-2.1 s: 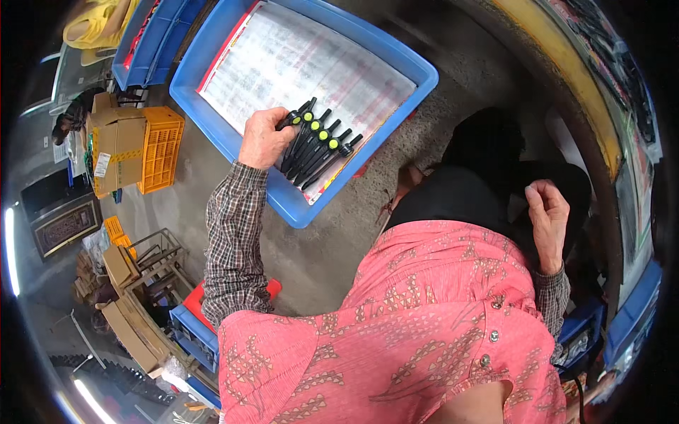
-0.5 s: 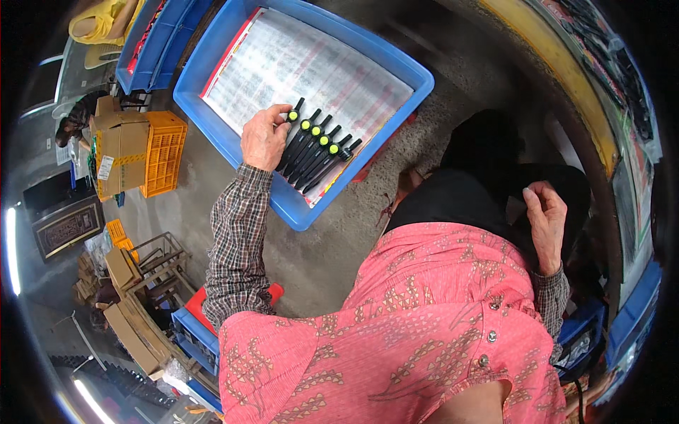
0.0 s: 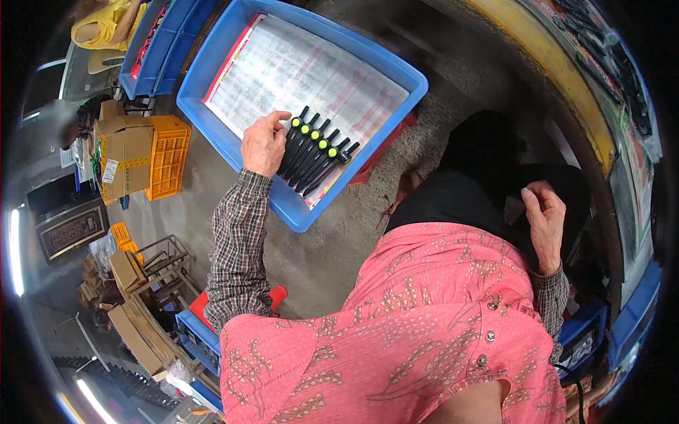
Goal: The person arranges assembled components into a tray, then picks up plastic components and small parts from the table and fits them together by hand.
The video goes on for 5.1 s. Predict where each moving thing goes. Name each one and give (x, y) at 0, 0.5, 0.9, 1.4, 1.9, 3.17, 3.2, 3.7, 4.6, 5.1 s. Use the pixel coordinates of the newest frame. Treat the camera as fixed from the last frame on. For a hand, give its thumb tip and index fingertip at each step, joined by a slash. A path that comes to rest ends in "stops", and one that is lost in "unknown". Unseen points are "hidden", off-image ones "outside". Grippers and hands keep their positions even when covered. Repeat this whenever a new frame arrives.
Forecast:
black compass with green hub: (291, 136) (296, 129) (285, 133) (282, 132) (315, 133) (323, 140) (322, 136) (289, 123) (289, 127) (292, 133)
left hand: (280, 132)/(285, 115) (294, 128)/(295, 110) (287, 132)/(289, 112) (284, 129)/(282, 114) (310, 119)/(314, 95) (323, 122)/(326, 102) (321, 120)/(323, 102) (288, 128)/(289, 109) (284, 136)/(287, 117) (288, 135)/(290, 114)

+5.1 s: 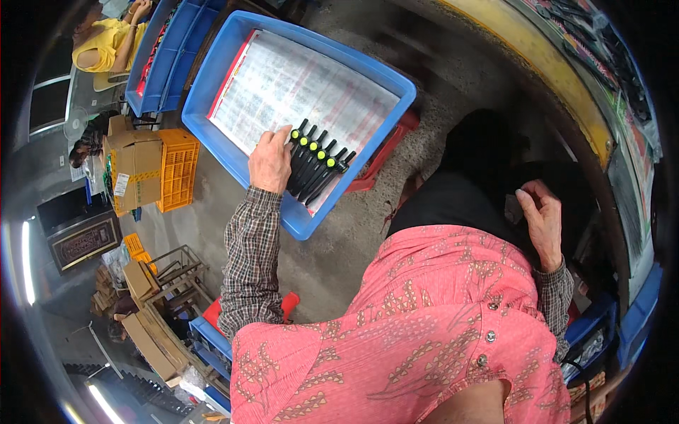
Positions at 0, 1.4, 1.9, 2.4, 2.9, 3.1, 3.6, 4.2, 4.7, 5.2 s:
black compass with green hub: (331, 177) (331, 177) (331, 177) (331, 177) (331, 177) (346, 160) (348, 165) (328, 183) stops
right hand: (521, 192)/(522, 197) (518, 198)/(520, 198) (519, 195)/(521, 200) (516, 193)/(518, 198) (513, 192)/(516, 197) (513, 193)/(516, 197) (514, 192)/(517, 197) (514, 192)/(517, 196) (512, 195)/(516, 197) (531, 210)/(537, 211)

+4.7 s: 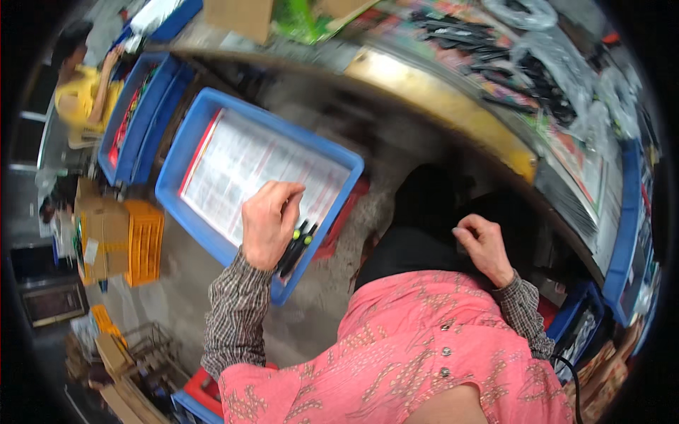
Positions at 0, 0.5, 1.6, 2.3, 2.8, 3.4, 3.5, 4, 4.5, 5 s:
black plastic compass leg: (509, 103) (509, 103) (520, 100) (531, 198) (567, 221) (595, 238) (596, 240) (593, 243) (577, 219) (564, 217)
left hand: (295, 196)/(298, 187) (381, 129)/(386, 121) (495, 103)/(498, 96) (527, 208)/(528, 197) (558, 222)/(559, 213) (594, 235)/(591, 226) (595, 233)/(591, 227) (597, 224)/(592, 221) (580, 204)/(577, 208) (569, 201)/(569, 207)
right hand: (458, 231)/(462, 232) (476, 238)/(482, 237) (491, 238)/(497, 237) (547, 223)/(562, 196) (560, 238)/(569, 229) (586, 247)/(589, 240) (589, 250)/(592, 242) (648, 233)/(647, 234) (637, 218)/(640, 221) (641, 216)/(640, 222)

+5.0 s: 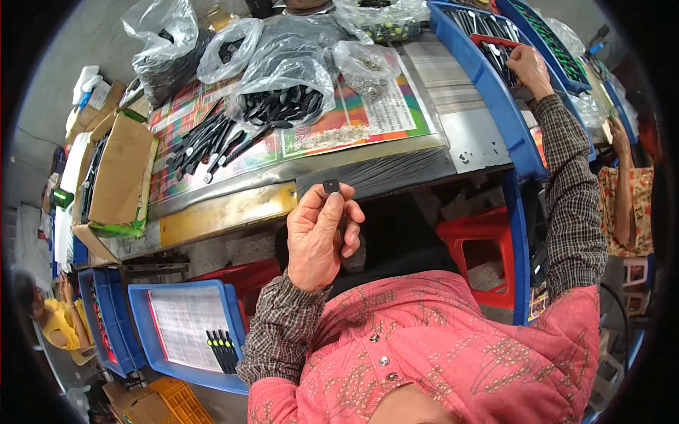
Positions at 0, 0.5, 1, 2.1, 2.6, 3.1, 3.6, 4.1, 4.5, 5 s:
black plastic compass leg: (337, 212) (330, 223) (297, 207) (287, 209) (288, 203) (287, 212) (279, 206) (279, 219) (229, 174) (198, 75)
black plastic compass leg: hidden hidden (427, 93) (346, 165) (341, 170) (337, 171) (338, 173) (335, 166) (333, 160) (342, 148)
left hand: (332, 194)/(346, 191) (329, 205)/(341, 194) (300, 200)/(302, 190) (288, 194)/(291, 179) (295, 197)/(291, 187) (289, 195)/(287, 189) (280, 197)/(288, 188) (270, 203)/(291, 189) (233, 158)/(237, 151) (206, 73)/(200, 73)
right hand: (507, 59)/(513, 64) (512, 59)/(514, 61) (424, 101)/(419, 96) (341, 171)/(335, 169) (338, 176)/(332, 174) (335, 176)/(330, 175) (334, 179)/(330, 177) unknown

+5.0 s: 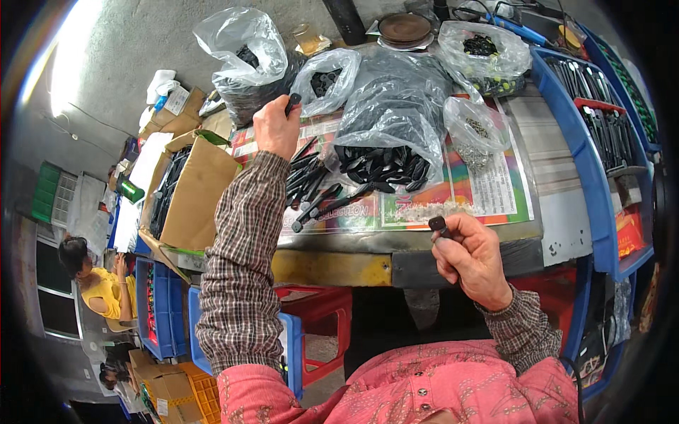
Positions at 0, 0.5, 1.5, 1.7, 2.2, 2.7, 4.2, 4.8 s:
black plastic compass leg: (290, 108) (296, 111) (310, 117) (319, 190) (351, 296) (357, 307) (364, 311) (365, 311)
black plastic compass leg: (446, 235) (446, 248) (444, 243) (440, 257) (420, 304) (408, 324) (402, 334) (403, 335)
small black plastic washer: hidden hidden hidden hidden (386, 299) (386, 309) (385, 315) (387, 315)
left hand: (299, 107)/(291, 105) (316, 90)/(311, 87) (329, 118)/(321, 108) (348, 186)/(349, 179) (376, 297)/(377, 290) (378, 307)/(380, 301) (380, 312)/(381, 312) (382, 312)/(383, 312)
right hand: (441, 243)/(435, 236) (440, 256)/(434, 247) (439, 246)/(432, 238) (435, 259)/(430, 254) (414, 306)/(414, 304) (400, 326)/(402, 323) (394, 332)/(398, 335) (394, 332)/(400, 335)

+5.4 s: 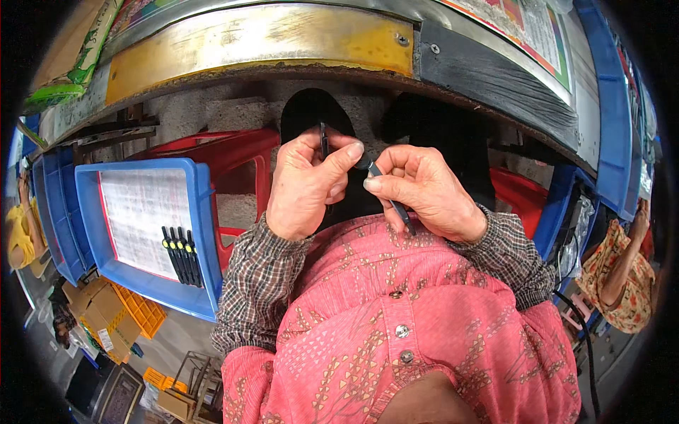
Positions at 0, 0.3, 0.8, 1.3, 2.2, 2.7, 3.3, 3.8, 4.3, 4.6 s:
black plastic compass leg: (324, 146) (323, 150) (329, 154) (324, 151) (321, 150) (324, 149) (331, 151) (329, 144) (342, 177) (352, 183)
small black plastic washer: (363, 155) (363, 156) (366, 156) (366, 156) (365, 156) (367, 154) (364, 154) (370, 152) (379, 147) (379, 148)
left hand: (357, 149)/(352, 148) (359, 150)/(356, 150) (362, 149)/(359, 150) (357, 146)/(355, 145) (347, 147)/(355, 146) (352, 146)/(356, 148) (362, 153)/(360, 155) (345, 146)/(352, 142) (344, 174)/(355, 160) (354, 178)/(361, 169)
right hand: (371, 183)/(378, 191) (369, 183)/(377, 191) (373, 182)/(380, 190) (374, 180)/(381, 188) (374, 179)/(380, 187) (375, 177)/(382, 186) (373, 182)/(382, 189) (376, 176)/(384, 188) (383, 179)/(376, 163) (382, 178)/(372, 156)

